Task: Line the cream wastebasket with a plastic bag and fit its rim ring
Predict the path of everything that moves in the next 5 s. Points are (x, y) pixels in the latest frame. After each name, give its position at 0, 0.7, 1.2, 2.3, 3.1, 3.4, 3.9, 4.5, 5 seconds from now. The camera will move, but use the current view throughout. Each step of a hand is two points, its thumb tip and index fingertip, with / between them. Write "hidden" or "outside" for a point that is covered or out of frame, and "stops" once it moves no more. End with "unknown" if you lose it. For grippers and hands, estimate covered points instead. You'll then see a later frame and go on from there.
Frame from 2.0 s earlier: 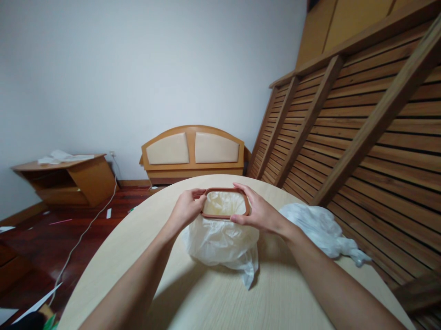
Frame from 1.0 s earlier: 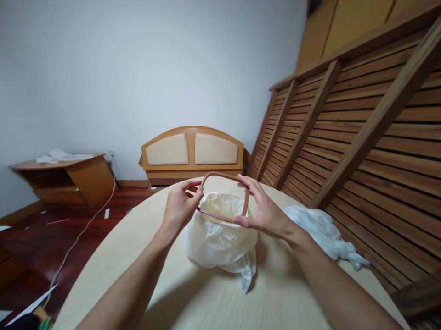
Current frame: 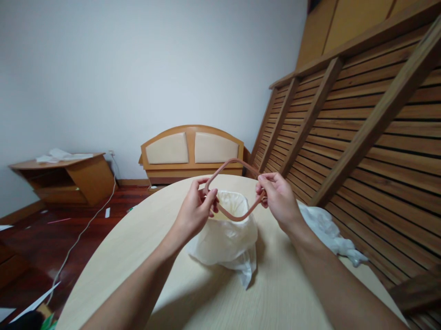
brown rim ring: (234, 190) (238, 203) (227, 201) (225, 206) (226, 207) (225, 207) (226, 207) stops
left hand: (221, 188)/(213, 181) (237, 230)/(238, 195) (222, 218)/(227, 199) (221, 225)/(223, 194) (222, 227)/(220, 185) (221, 228)/(219, 186) (223, 229)/(221, 188) (223, 224)/(222, 192) (228, 217)/(226, 190)
right hand: (256, 174)/(259, 179) (249, 184)/(250, 188) (244, 188)/(236, 183) (239, 224)/(237, 188) (239, 224)/(237, 189) (235, 225)/(234, 189) (232, 231)/(232, 186) (232, 225)/(233, 190) (228, 215)/(229, 186)

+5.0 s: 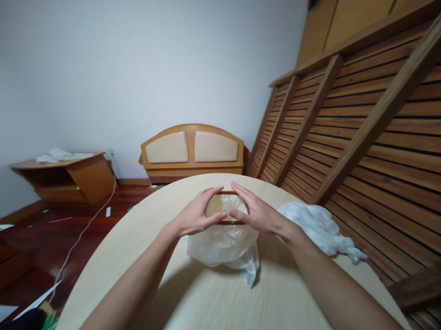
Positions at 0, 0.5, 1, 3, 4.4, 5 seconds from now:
brown rim ring: (227, 207) (226, 207) (227, 202) (224, 194) (224, 190) (227, 211)
cream wastebasket: (225, 226) (224, 227) (226, 222) (224, 210) (224, 207) (227, 214)
white plastic bag: (223, 241) (222, 242) (225, 240) (223, 220) (224, 217) (228, 223)
left hand: (227, 215)/(225, 188) (224, 213)/(225, 191) (224, 220)/(213, 192) unknown
right hand: (227, 213)/(229, 184) (226, 220)/(227, 188) (235, 226)/(241, 188) (235, 236)/(233, 213) (233, 194)/(232, 196) (242, 214)/(238, 207)

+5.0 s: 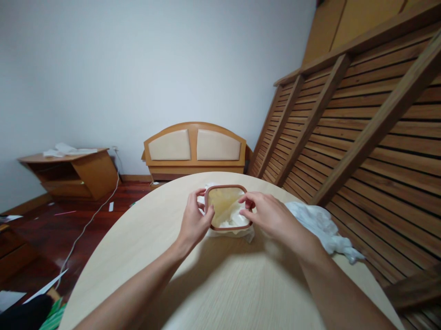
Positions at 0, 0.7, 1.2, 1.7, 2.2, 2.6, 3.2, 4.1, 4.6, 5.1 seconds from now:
brown rim ring: (228, 208) (243, 226) (240, 222) (230, 213) (236, 208) (239, 204) (229, 193) (228, 186) stops
cream wastebasket: (228, 211) (240, 217) (239, 214) (230, 214) (236, 220) (238, 223) (229, 208) (227, 202) stops
white plastic bag: (229, 218) (235, 203) (237, 203) (232, 221) (237, 235) (239, 237) (230, 220) (228, 213) (227, 213) (225, 208)
left hand: (212, 205)/(206, 190) (220, 221)/(225, 205) (218, 217)/(221, 203) (210, 206)/(209, 195) (215, 201)/(215, 189) (231, 225)/(215, 189) (221, 224)/(207, 198) (218, 226)/(203, 200) (217, 230)/(216, 225) (220, 230)/(224, 220)
right hand: (243, 210)/(240, 204) (240, 232)/(235, 235) (231, 238)/(231, 241) (250, 203)/(251, 196) (253, 195)/(248, 197) (254, 195)/(246, 198) (253, 185)/(245, 183) (245, 239)/(242, 221) (239, 239)/(244, 225) (233, 234)/(230, 229)

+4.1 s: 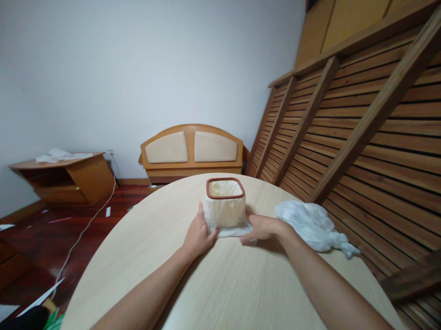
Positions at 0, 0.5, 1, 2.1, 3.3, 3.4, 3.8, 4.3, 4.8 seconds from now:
brown rim ring: (225, 189) (225, 189) (225, 189) (225, 189) (224, 184) (227, 183) (243, 174) (265, 169) (274, 171)
cream wastebasket: (225, 204) (225, 204) (225, 204) (225, 204) (224, 201) (226, 201) (242, 189) (262, 185) (270, 186)
white plastic bag: (226, 214) (225, 213) (224, 208) (224, 206) (223, 210) (226, 210) (242, 199) (261, 191) (268, 192)
left hand: (217, 228)/(201, 202) (216, 231)/(215, 226) (219, 231)/(222, 221) (218, 230)/(222, 231) (220, 233)/(216, 238) (223, 234)/(217, 238) (223, 237)/(220, 233) stops
right hand: (244, 239)/(241, 221) (238, 239)/(242, 225) (232, 234)/(229, 230) (225, 230)/(223, 230) (229, 194)/(224, 192) (232, 192)/(227, 190) (251, 181)/(247, 180) (273, 177)/(270, 175) (284, 178)/(279, 174)

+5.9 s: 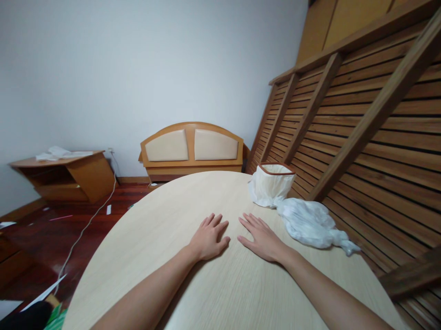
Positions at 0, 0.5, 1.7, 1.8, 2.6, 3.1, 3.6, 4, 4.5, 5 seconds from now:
brown rim ring: (277, 169) (277, 169) (198, 194) (191, 201) (245, 197) (250, 217) stops
cream wastebasket: (274, 184) (274, 184) (199, 211) (192, 217) (199, 207) stops
white plastic bag: (271, 189) (271, 189) (198, 224) (193, 233) (203, 217) (204, 219) (207, 217) (208, 212) (205, 198) (198, 203)
left hand: (229, 239)/(229, 223) (228, 239)/(228, 223) (199, 235)/(197, 189) (198, 235)/(200, 196) (203, 223)/(191, 198) (191, 225)/(189, 198) unknown
right hand: (238, 237)/(238, 219) (246, 220)/(245, 206) (201, 205)/(199, 203) (193, 210)/(191, 209) (243, 203)/(246, 206) (229, 228)/(235, 231) (227, 230)/(228, 231) (231, 209)/(235, 210) (232, 182)/(243, 189) (222, 206)/(221, 210)

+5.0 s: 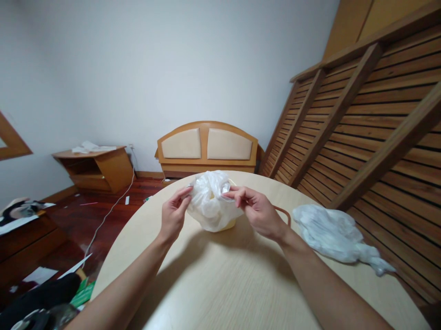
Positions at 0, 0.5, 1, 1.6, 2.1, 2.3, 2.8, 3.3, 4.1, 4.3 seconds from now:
white plastic bag: (214, 200) (224, 210) (238, 204) (250, 228) (248, 222) (237, 208) (210, 222) (206, 221) (208, 216) (212, 222)
left hand: (191, 195)/(192, 189) (197, 213)/(195, 210) (216, 252)/(219, 257) (211, 222)/(224, 215) (215, 222)/(222, 206) (222, 225)/(208, 202) (177, 198)/(171, 195) (180, 193)/(171, 192) (184, 198)/(183, 189) (187, 206)/(194, 193)
right hand: (238, 205)/(238, 209) (235, 204)/(238, 199) (252, 194)/(248, 188) (281, 172)/(277, 188) (251, 204)/(242, 189) (248, 208)/(231, 193) (256, 206)/(246, 208) (260, 202)/(245, 189) (258, 205)/(249, 204) (201, 305)/(195, 244)

